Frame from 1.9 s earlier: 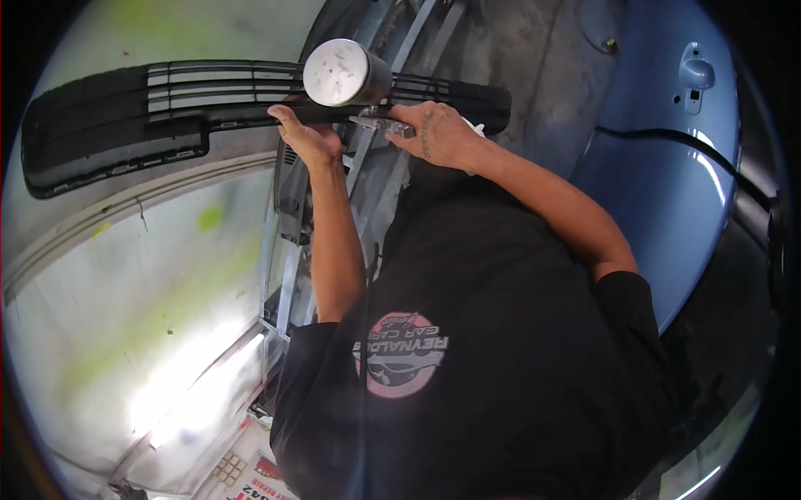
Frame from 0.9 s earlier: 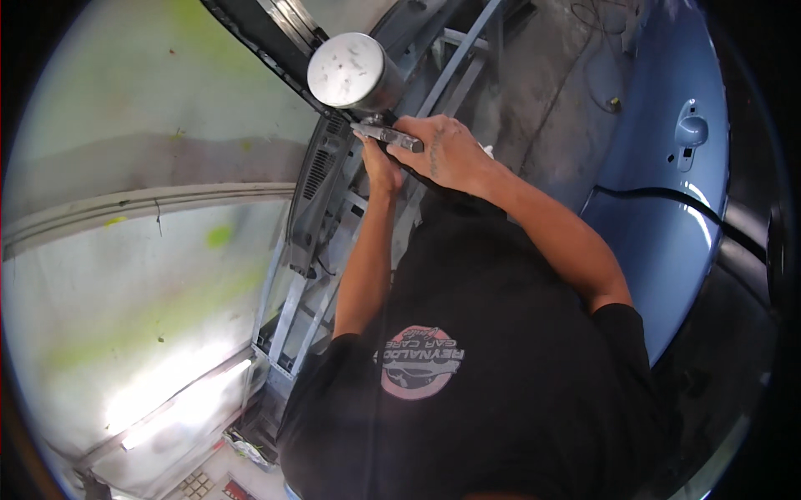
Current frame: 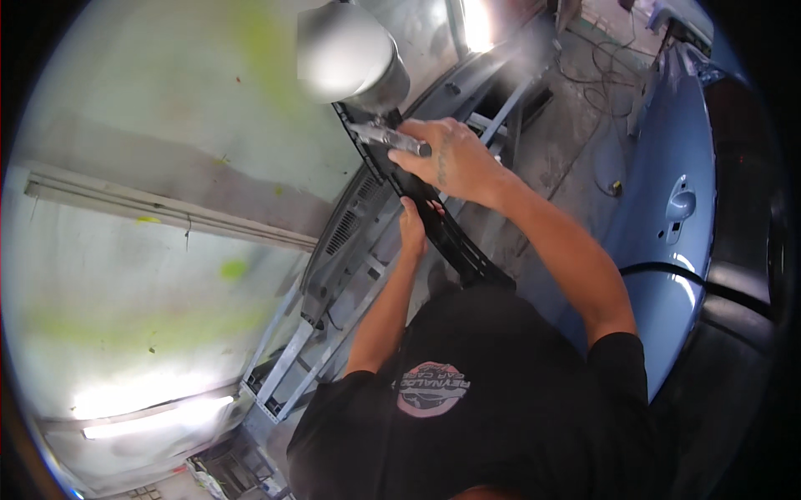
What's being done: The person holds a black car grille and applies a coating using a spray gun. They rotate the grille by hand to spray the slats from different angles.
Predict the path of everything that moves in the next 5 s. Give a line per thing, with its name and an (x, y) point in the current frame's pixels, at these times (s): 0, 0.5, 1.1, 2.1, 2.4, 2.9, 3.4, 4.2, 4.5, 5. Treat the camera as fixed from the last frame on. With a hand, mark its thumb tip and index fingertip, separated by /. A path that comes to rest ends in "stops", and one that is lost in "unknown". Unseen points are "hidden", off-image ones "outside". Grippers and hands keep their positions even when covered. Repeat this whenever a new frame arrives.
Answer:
black car grille: (407, 181) (411, 166) (418, 157) (420, 143) (416, 140) (410, 143) (424, 133) (428, 129) stops
metal spray gun with cup: (378, 110) (375, 86) (370, 22) outside outside (445, 22) (471, 28) outside outside outside
left hand: (401, 196)/(431, 207) (405, 190)/(434, 203) (413, 185)/(440, 200) (415, 187)/(443, 204) (412, 187)/(441, 206) (404, 186)/(437, 200) (415, 182)/(448, 198) stops
right hand: (395, 153)/(403, 133) (389, 126)/(405, 95) (380, 67)/(395, 47) (397, 6)/outside (450, 10)/outside (427, 72)/(452, 54) (453, 75)/(466, 65) (425, 15)/(443, 1) (423, 8)/(443, 0) outside

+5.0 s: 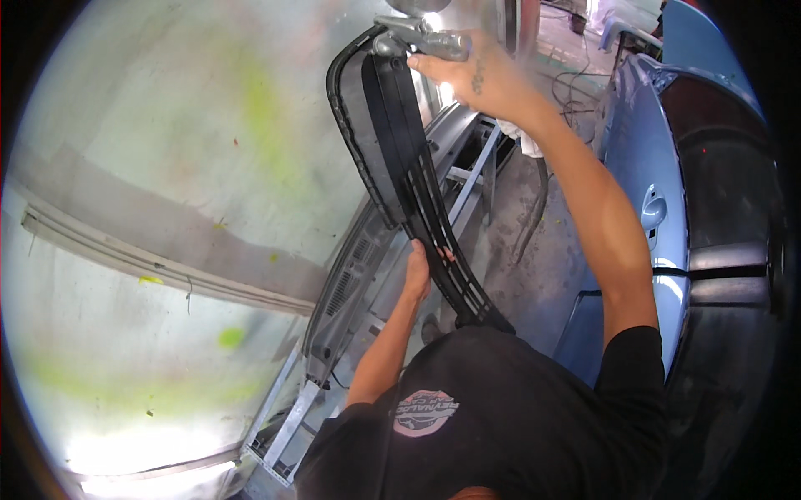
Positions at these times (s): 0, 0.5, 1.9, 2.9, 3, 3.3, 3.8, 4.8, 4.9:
black car grille: (416, 190) (417, 202) (468, 187) (480, 187) (477, 186) (475, 186) (496, 225) (514, 224) (516, 225)
metal spray gun with cup: (419, 27) (420, 136) (513, 207) (530, 215) (533, 215) (549, 222) (498, 188) (529, 120) (529, 112)
left hand: (410, 239)/(440, 255) (409, 235)/(440, 249) (498, 232)/(480, 211) (459, 185)/(471, 197) (456, 187)/(468, 199) (453, 193)/(465, 198) (475, 207)/(486, 215) (489, 242)/(492, 252) (490, 246)/(493, 255)
right hand: (421, 68)/(431, 62) (429, 175)/(437, 163) (484, 246)/(502, 207) (514, 247)/(525, 225) (517, 246)/(529, 226) (532, 250)/(538, 236) (503, 225)/(508, 215) (535, 156)/(543, 144) (535, 146)/(543, 137)

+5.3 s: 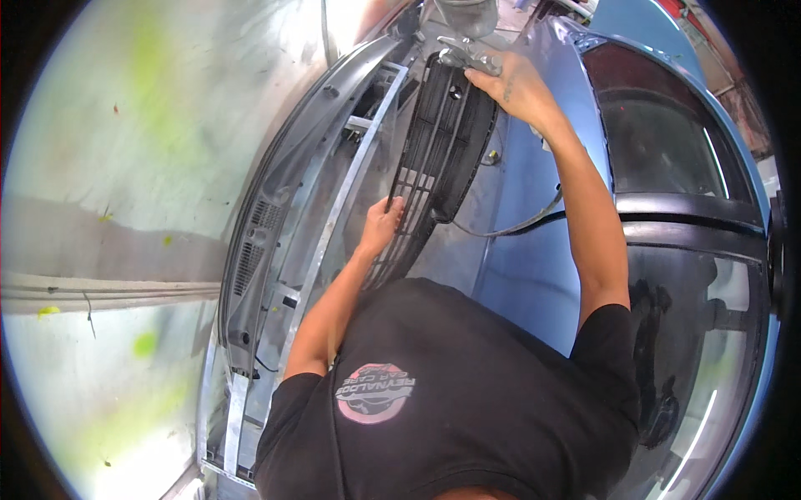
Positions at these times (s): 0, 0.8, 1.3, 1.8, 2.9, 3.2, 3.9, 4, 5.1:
black car grille: (428, 172) (417, 173) (419, 174) (418, 173) (392, 164) (385, 161) (372, 159) (372, 158) (369, 180)
metal spray gun with cup: (467, 40) (454, 68) (465, 55) (458, 38) (462, 72) (449, 95) (428, 134) (428, 135) (400, 173)
left hand: (400, 198)/(403, 209) (393, 198)/(396, 208) (395, 198)/(397, 210) (394, 199)/(397, 208) (368, 191)/(374, 203) (362, 188)/(369, 201) (352, 180)/(359, 193) (352, 180)/(359, 192) (344, 153)/(355, 169)
right hand: (472, 71)/(480, 66) (468, 105)/(479, 100) (472, 90)/(482, 86) (467, 73)/(474, 70) (474, 108)/(478, 98) (465, 130)/(470, 122) (448, 169)/(450, 156) (448, 170)/(450, 157) (423, 208)/(422, 192)

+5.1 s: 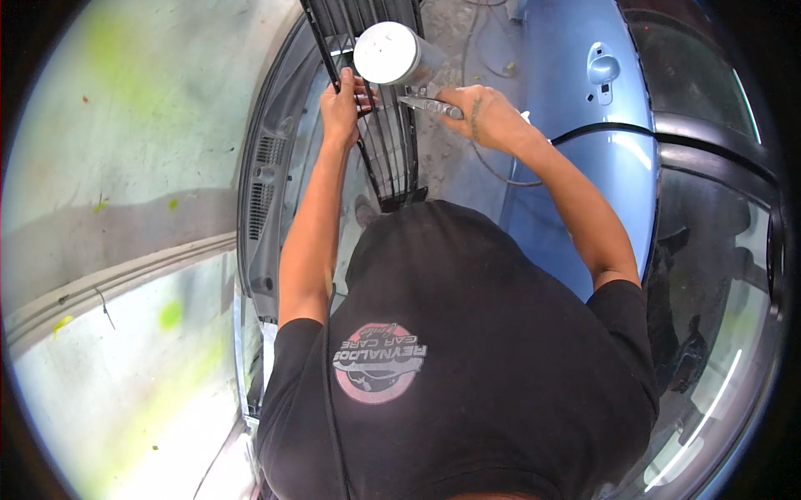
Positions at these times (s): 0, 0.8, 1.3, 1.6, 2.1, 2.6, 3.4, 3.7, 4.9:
black car grille: (379, 94) (391, 96) (389, 89) (370, 79) (363, 70) (341, 55) (339, 54) (356, 63) (374, 61)
metal spray gun with cup: (413, 81) (398, 73) (383, 78) (382, 91) (388, 91) (393, 98) (397, 70) (398, 69) (403, 50)
left hand: (346, 69)/(362, 84) (360, 67)/(376, 71) (350, 62)/(366, 61) (331, 53)/(353, 51) (319, 43)/(358, 42) (306, 44)/(347, 46) (313, 53)/(348, 54) (336, 57)/(370, 61) (368, 76)/(380, 77)
right hand: (445, 117)/(441, 100) (429, 113)/(429, 99) (407, 119)/(409, 101) (404, 132)/(405, 115) (407, 128)/(406, 115) (409, 135)/(410, 117) (410, 111)/(413, 93) (417, 111)/(420, 93) (421, 91)/(425, 78)

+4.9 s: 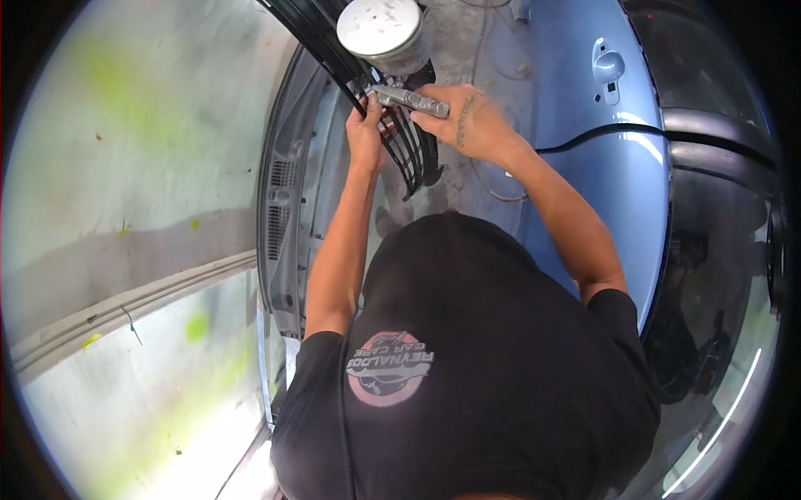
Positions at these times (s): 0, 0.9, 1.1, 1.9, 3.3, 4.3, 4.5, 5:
black car grille: (376, 81) (387, 87) (386, 84) (401, 108) (411, 115) stops
metal spray gun with cup: (398, 72) (403, 82) (416, 70) (395, 53) (412, 26) (418, 16) (417, 11) (414, 17)
left hand: (371, 97)/(383, 97) (385, 106)/(392, 106) (382, 106)/(393, 109) (390, 123)/(400, 126) (401, 139)/(411, 146) stops
right hand: (419, 113)/(423, 98) (428, 120)/(430, 102) (435, 112)/(438, 94) (419, 94)/(423, 76) (436, 67)/(443, 57) (433, 57)/(438, 41) (430, 51)/(435, 31) (434, 61)/(442, 48)

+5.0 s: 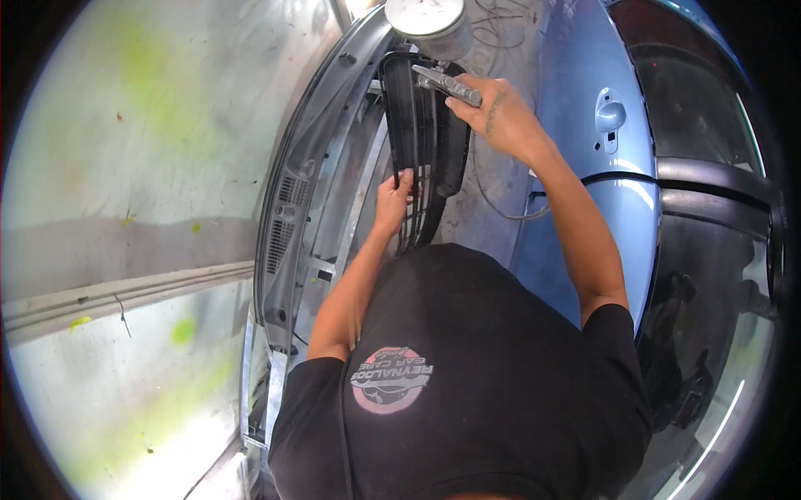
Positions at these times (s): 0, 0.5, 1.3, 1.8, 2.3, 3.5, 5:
black car grille: (422, 150) (415, 152) (411, 155) (413, 167) (414, 168) (413, 172) (378, 182)
metal spray gun with cup: (439, 59) (433, 80) (421, 91) (399, 106) (403, 110) (415, 129) (380, 145)
left hand: (409, 172)/(416, 178) (402, 169)/(410, 178) (391, 169)/(402, 178) (393, 175)/(402, 185) (393, 175)/(403, 189) (391, 176)/(403, 191) (361, 196)/(376, 202)
right hand: (452, 103)/(460, 90) (453, 122)/(458, 105) (438, 137)/(443, 116) (426, 150)/(428, 129) (433, 151)/(434, 133) (451, 164)/(448, 145) (405, 180)/(408, 159)

